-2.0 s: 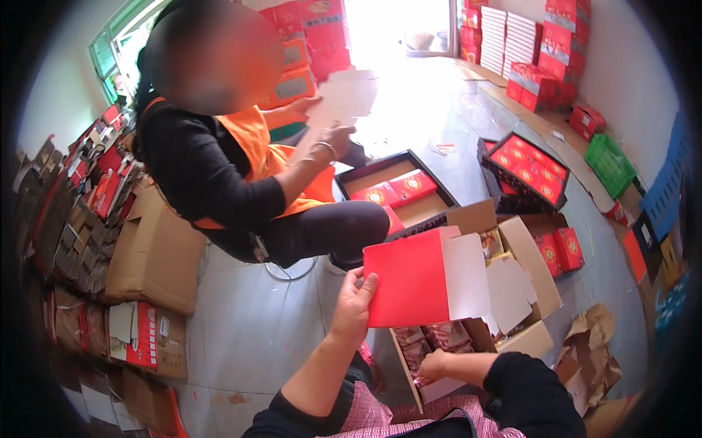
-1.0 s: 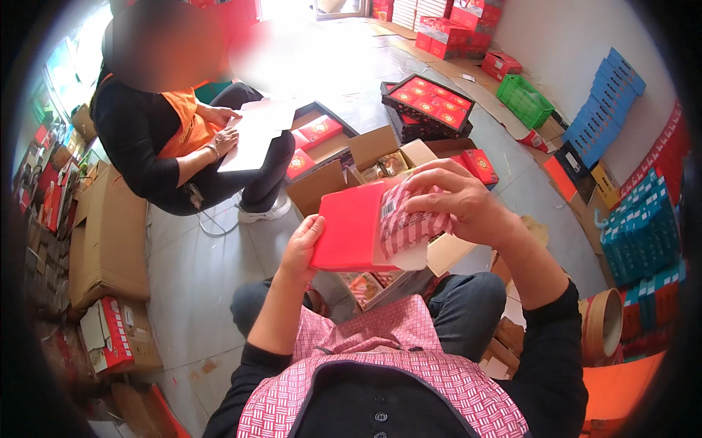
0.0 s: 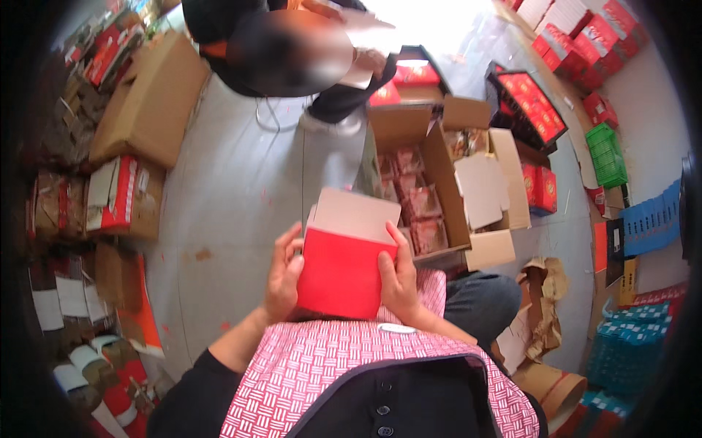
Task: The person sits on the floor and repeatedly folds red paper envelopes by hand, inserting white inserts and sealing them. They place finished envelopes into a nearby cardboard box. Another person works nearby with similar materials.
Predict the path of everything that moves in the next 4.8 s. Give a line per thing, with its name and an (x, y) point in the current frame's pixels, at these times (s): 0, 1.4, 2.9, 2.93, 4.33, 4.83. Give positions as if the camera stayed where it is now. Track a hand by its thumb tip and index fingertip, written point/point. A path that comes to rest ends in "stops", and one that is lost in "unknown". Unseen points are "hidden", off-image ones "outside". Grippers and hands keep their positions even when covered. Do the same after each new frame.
red paper gift box: (344, 268) (326, 274) (351, 280) (352, 280) (334, 287) (371, 240)
left hand: (300, 253)/(305, 234) (312, 260)/(297, 245) (366, 271)/(360, 260) (366, 271)/(360, 260) (332, 284)/(321, 272) (345, 183)/(344, 190)
right hand: (382, 255)/(390, 226) (326, 250)/(318, 235) (377, 253)/(371, 243) (377, 254)/(371, 243) (363, 269)/(361, 273) (398, 242)/(398, 207)

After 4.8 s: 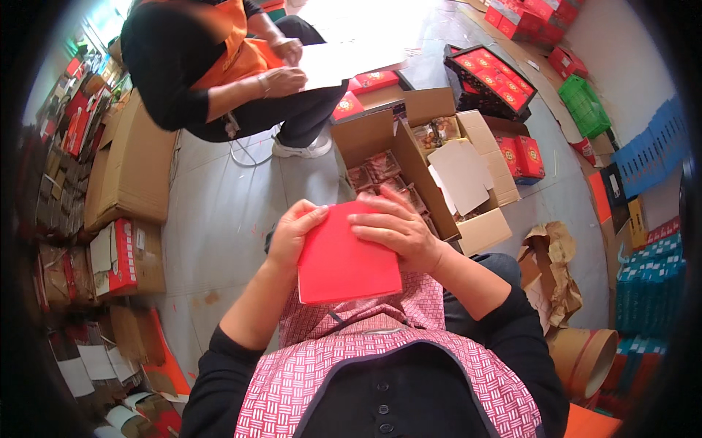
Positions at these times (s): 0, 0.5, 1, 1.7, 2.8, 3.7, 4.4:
red paper gift box: (347, 254) (402, 170) (404, 135) (364, 92) (376, 95) stops
stack of flat white box blanks: (461, 175) (461, 175) (461, 175) (461, 175) (461, 176) (460, 167) (458, 223)
left hand: (314, 206)/(315, 213) (355, 144)/(364, 147) (375, 111)/(383, 115) (351, 85)/(356, 86) (381, 150)/(381, 149) (412, 200)/(414, 203) (419, 237)/(424, 244)
right hand: (375, 250)/(364, 219) (408, 183)/(406, 171) (402, 155)/(401, 147) (522, 168)/(515, 164) (447, 210)/(451, 210) (463, 196)/(467, 201) (444, 235)/(446, 236)

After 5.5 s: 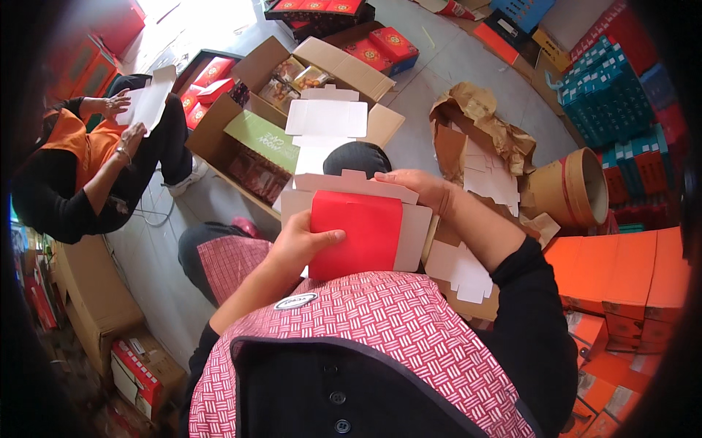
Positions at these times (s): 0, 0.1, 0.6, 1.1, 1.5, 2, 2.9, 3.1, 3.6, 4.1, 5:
red paper gift box: (353, 228) (357, 231) (353, 227) (338, 224) (332, 225) (332, 227) (331, 230) (332, 230) (333, 197) (353, 207) (358, 213)
left hand: (344, 230)/(342, 217) (346, 233)/(344, 218) (345, 234)/(342, 215) (332, 240)/(318, 205) (329, 245)/(312, 213) (330, 244)/(313, 211) (316, 216)/(322, 212) (318, 217)/(322, 213) (309, 183)/(295, 156) (310, 174)/(319, 167) (325, 187)/(316, 165)
right hand: (376, 171)/(360, 192) (371, 178)/(363, 201) (340, 191)/(338, 198) (348, 194)/(330, 185) (346, 204)/(324, 193) (344, 205)/(323, 195) (354, 215)/(331, 205) (356, 221)/(331, 208) (383, 183)/(379, 163) (388, 165)/(382, 156) (354, 177)/(340, 168)

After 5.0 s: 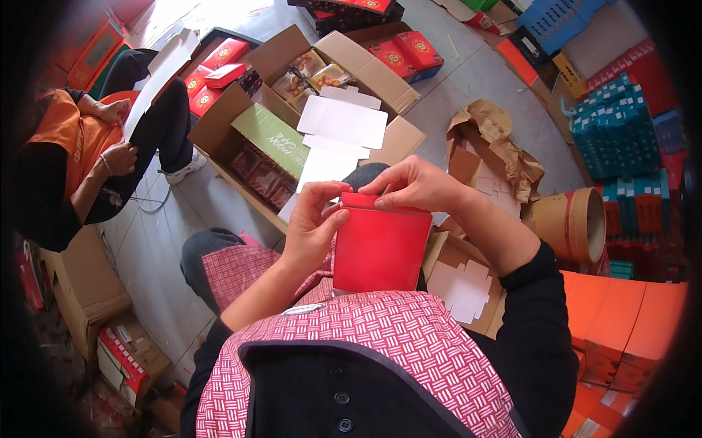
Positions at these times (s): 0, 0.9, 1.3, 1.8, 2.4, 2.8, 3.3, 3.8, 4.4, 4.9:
red paper gift box: (380, 245) (386, 249) (390, 252) (388, 256) (390, 255) (389, 257) (360, 250) (236, 168) (211, 155) (207, 135)
yellow mooncake packet: (331, 77) (331, 77) (331, 77) (331, 77) (331, 77) (331, 77) (331, 77) (331, 77) (335, 90) (275, 34)
left hand: (348, 214)/(341, 189) (391, 222)/(395, 205) (399, 217)/(396, 203) (403, 220)/(401, 211) (409, 221)/(409, 215) (404, 217)/(407, 206) (339, 218)/(336, 213) (206, 138)/(207, 138) (170, 155)/(176, 159) (172, 147)/(184, 142)
right hand: (379, 206)/(365, 194) (407, 204)/(397, 199) (415, 203)/(405, 197) (419, 216)/(413, 205) (428, 209)/(419, 204) (425, 226)/(416, 217) (393, 222)/(392, 198) (311, 110)/(313, 108) (342, 84)/(346, 89) (299, 33)/(300, 21)

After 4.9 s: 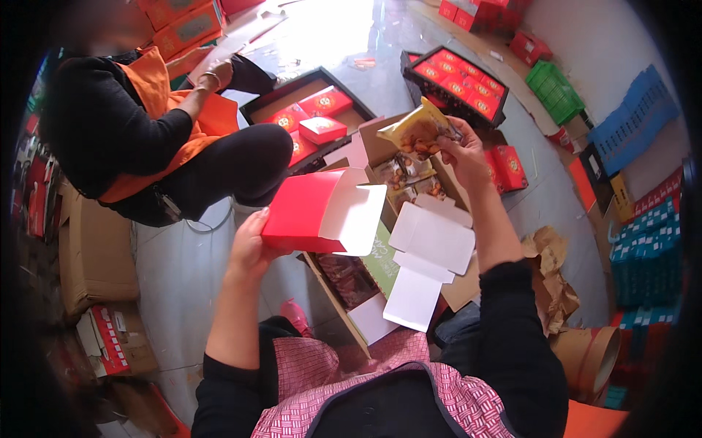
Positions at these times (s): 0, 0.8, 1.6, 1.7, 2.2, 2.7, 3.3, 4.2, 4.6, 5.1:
red paper gift box: (313, 212) (312, 298) (315, 402) (317, 404) (312, 413) (318, 429) (316, 434) (337, 424) (337, 424) (333, 429)
left hand: (268, 207)/(282, 206) (282, 346)/(284, 312) (271, 393)/(279, 377) (275, 393)/(287, 384) (276, 398)/(281, 391) (286, 417)/(270, 410) (299, 425)/(287, 423) (340, 417)/(328, 410) stops
right hand: (443, 142)/(447, 127) (439, 376)/(464, 319) (344, 386)/(338, 360) (347, 382)/(336, 367) (314, 393)/(317, 387) (310, 404)/(291, 396) (313, 411)/(290, 406) (341, 397)/(334, 388) (341, 390)/(335, 384) (351, 404)/(338, 390)

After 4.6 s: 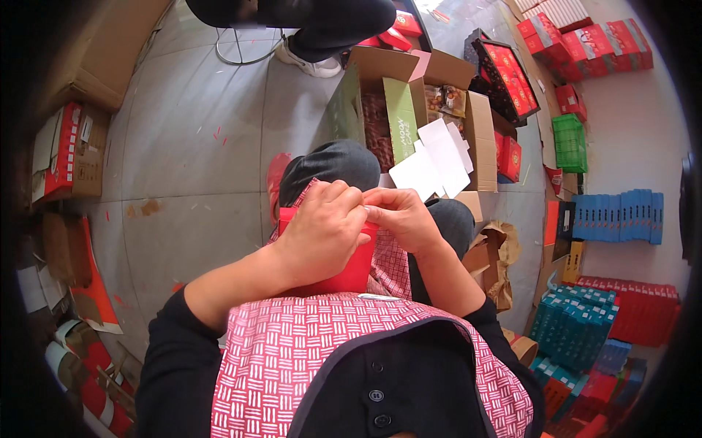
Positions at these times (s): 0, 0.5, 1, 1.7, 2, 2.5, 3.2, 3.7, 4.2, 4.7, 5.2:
red paper gift box: (342, 254) (339, 255) (341, 255) (342, 257) (339, 258) (337, 256) (334, 253) (322, 256) (311, 174) (354, 171) (380, 163)
left hand: (360, 238)/(358, 220) (360, 240)/(358, 224) (362, 243)/(360, 229) (360, 242)/(358, 226) (359, 238)/(358, 223) (362, 232)/(369, 221) (343, 232)/(347, 216) (311, 251)/(298, 220) (291, 139)/(285, 126) (305, 105)/(329, 109) (286, 103)/(330, 69)
right hand: (364, 210)/(355, 206) (373, 226)/(364, 207) (372, 223)/(363, 210) (369, 227)/(360, 211) (376, 229)/(368, 212) (375, 226)/(368, 211) (366, 225)/(359, 215) (356, 244)/(358, 225) (379, 155)/(382, 117) (371, 185)/(380, 152) (380, 183)/(399, 147)

